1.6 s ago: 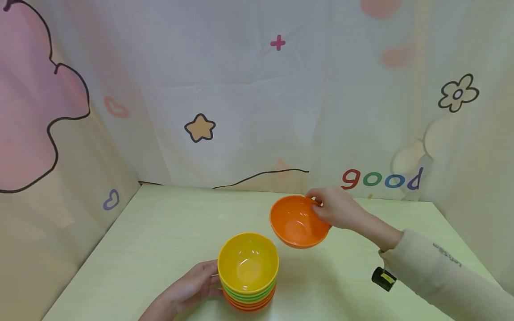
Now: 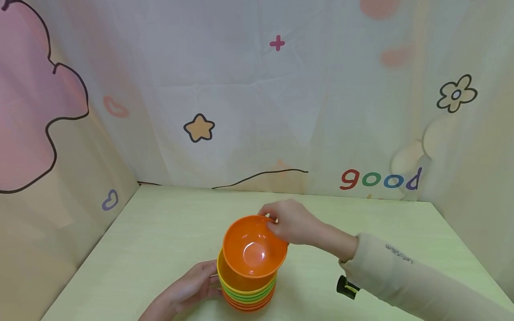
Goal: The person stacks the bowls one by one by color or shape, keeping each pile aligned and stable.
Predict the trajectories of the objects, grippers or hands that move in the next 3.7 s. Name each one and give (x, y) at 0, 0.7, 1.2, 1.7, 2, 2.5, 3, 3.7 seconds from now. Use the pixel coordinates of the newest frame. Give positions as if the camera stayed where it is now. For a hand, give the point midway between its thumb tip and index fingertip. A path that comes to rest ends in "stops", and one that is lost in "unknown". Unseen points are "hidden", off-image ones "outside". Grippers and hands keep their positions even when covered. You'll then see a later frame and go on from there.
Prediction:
orange plastic bowl: (255, 248) (250, 256) (249, 257) stops
right hand: (264, 221) (258, 226) (258, 228) stops

